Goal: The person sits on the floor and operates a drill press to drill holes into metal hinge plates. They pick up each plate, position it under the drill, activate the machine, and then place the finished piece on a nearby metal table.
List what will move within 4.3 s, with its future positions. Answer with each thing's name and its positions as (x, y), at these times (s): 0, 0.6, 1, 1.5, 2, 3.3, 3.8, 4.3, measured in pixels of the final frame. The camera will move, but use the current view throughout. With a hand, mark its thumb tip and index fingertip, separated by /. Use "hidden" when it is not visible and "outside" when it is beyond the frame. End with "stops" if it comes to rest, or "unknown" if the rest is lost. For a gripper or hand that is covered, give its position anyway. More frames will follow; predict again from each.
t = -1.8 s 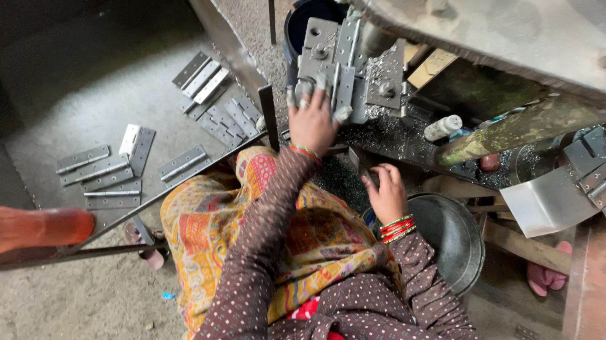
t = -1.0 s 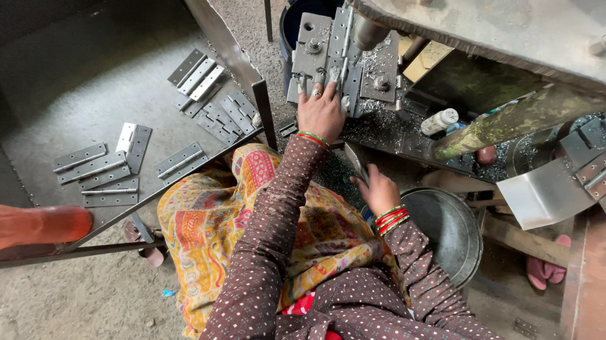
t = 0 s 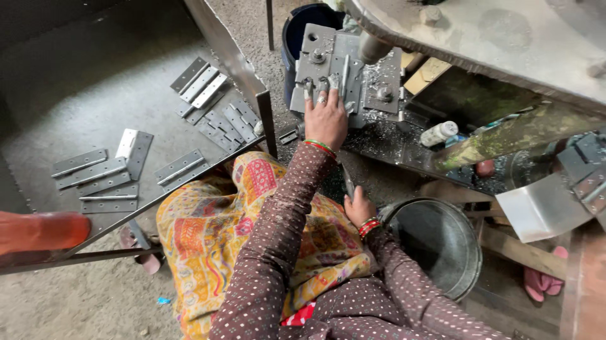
metal drill press lever: (347, 179) (345, 183) (352, 178) (357, 172) (360, 171) (349, 180) (352, 176) (356, 172)
steel hinge: (346, 76) (347, 66) (350, 57) (350, 59) (362, 125) (348, 87) (348, 71) (349, 65)
left hand: (340, 104)/(336, 94) (340, 98)/(338, 88) (342, 85)/(342, 76) (342, 94)/(342, 87) (347, 134)/(348, 124) (341, 116)/(337, 99) (343, 94)/(339, 83) (343, 100)/(342, 90)
right hand: (345, 194)/(356, 189) (342, 198)/(354, 191) (352, 201)/(367, 194) (361, 192)/(377, 193) (373, 175)/(380, 171) (342, 191)/(355, 189) (349, 191)/(358, 189) (355, 197)/(370, 195)

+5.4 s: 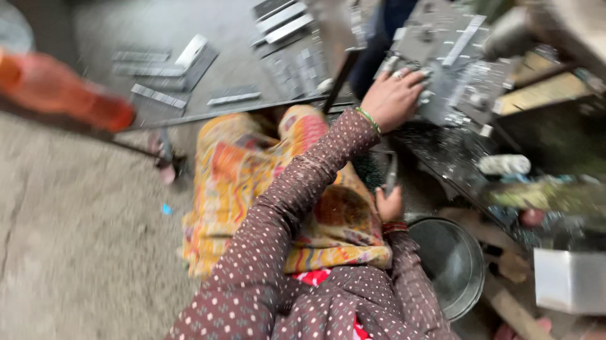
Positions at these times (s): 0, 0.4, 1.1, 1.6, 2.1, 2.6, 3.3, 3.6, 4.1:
metal drill press lever: (391, 171) (399, 169) (403, 168) (406, 165) (394, 163) (394, 162) (385, 167) (391, 163) (387, 169)
steel hinge: (461, 42) (445, 34) (445, 34) (445, 34) (445, 34) (445, 34) (451, 23) stops
steel hinge: (233, 96) (232, 101) (242, 85) (244, 81) (316, 59) (424, 90) (430, 76) (431, 80) (432, 75)
left hand: (411, 98)/(422, 83) (226, 92)/(222, 84) (234, 73)/(229, 54) (247, 76)/(240, 60) (293, 47)/(283, 32) (393, 114)/(392, 86) (405, 106)/(407, 94) stops
right hand: (378, 187)/(388, 187) (386, 189)/(395, 193) (391, 189)/(398, 194) (393, 186)/(400, 190) (383, 182)/(391, 184) (382, 182)/(398, 185) (374, 182)/(382, 185) (380, 185)/(392, 186) (377, 184)/(388, 186)

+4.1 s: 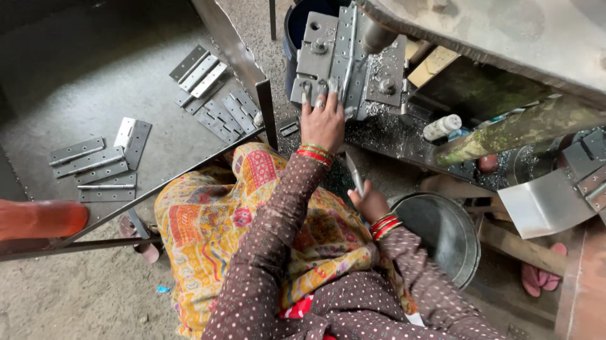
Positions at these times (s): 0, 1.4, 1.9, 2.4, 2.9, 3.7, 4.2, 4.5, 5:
steel hinge: (347, 80) (351, 51) (353, 50) (354, 122) (332, 79) (349, 79) (343, 66) (345, 69) (352, 53)
left hand: (337, 111)/(335, 100) (340, 82)/(341, 74) (340, 83)/(341, 78) (343, 134)/(343, 128) (333, 95)/(333, 73) (342, 114)/(338, 101) (338, 94)/(334, 86) (337, 102)/(336, 92) (342, 96)/(341, 89)

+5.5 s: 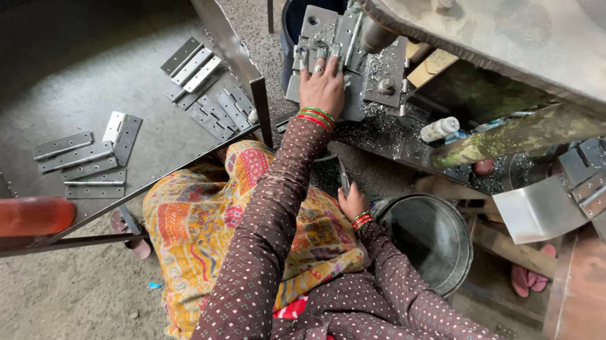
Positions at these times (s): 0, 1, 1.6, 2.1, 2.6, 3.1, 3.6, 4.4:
metal drill press lever: (343, 175) (365, 166) (363, 163) (359, 165) (358, 163) (356, 162) (355, 162) (347, 172)
steel hinge: (196, 70) (204, 72) (199, 80) (263, 70) (276, 67) (338, 95) (348, 83) (348, 79)
left hand: (338, 80)/(339, 66) (207, 91)/(204, 75) (205, 103)/(194, 90) (275, 109)/(273, 95) (285, 101)/(284, 85) (338, 129)/(327, 107) (341, 118)/(337, 102) (338, 109)/(337, 98)
right hand: (339, 188)/(351, 187) (361, 189)/(370, 192) (359, 187)/(370, 189) (355, 186)/(367, 183) (353, 185)/(366, 184) (350, 183)/(370, 179) (351, 183)/(365, 183) (345, 185)/(357, 184)

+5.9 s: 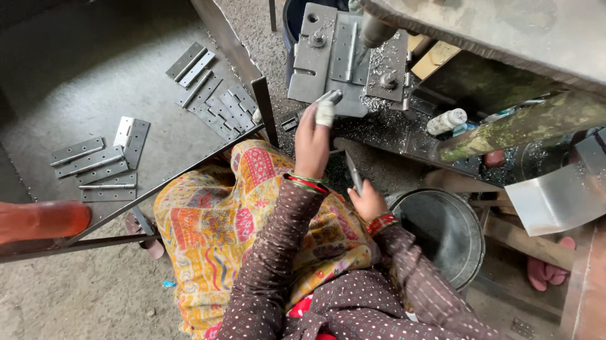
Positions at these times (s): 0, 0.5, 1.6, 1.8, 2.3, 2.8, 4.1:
steel hinge: (351, 51) (350, 40) (346, 117) (355, 112) (326, 82) (346, 79) (351, 53)
left hand: (330, 112)/(329, 97) (339, 73)/(338, 69) (336, 139)/(338, 127) (348, 121)/(331, 112) (337, 98)/(310, 72) (341, 104)/(338, 91) (345, 85)/(343, 76)
right hand: (349, 188)/(359, 188) (352, 185)/(366, 186) (373, 166)/(381, 160) (372, 167)/(380, 160) (369, 169)/(377, 164) (356, 179)/(372, 169) (352, 191)/(367, 181)

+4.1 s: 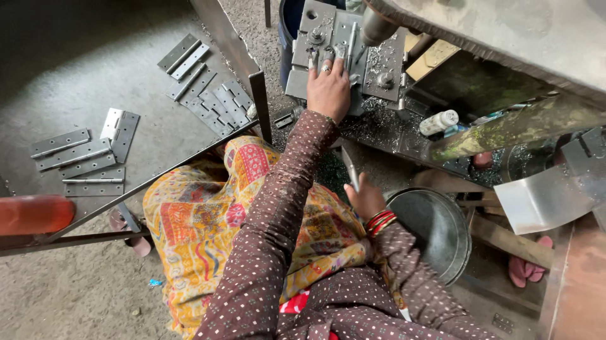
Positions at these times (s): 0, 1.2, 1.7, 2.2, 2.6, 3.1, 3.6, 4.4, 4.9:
metal drill press lever: (349, 167) (351, 166) (355, 168) (360, 162) (363, 163) (362, 161) (359, 166) (352, 159) (348, 165)
steel hinge: (350, 47) (350, 37) (351, 37) (348, 35) (348, 35) (348, 35) (348, 35) (348, 35) (349, 22)
steel hinge: (183, 56) (183, 56) (183, 56) (183, 58) (203, 59) (196, 86) (251, 76) (335, 90) (345, 74)
left hand: (344, 79)/(342, 70) (342, 66)/(342, 60) (333, 80)/(335, 71) (189, 88)/(175, 66) (207, 80)/(197, 62) (195, 94)/(186, 87) (249, 105)/(248, 85) (337, 127)/(326, 99) (340, 106)/(333, 94)

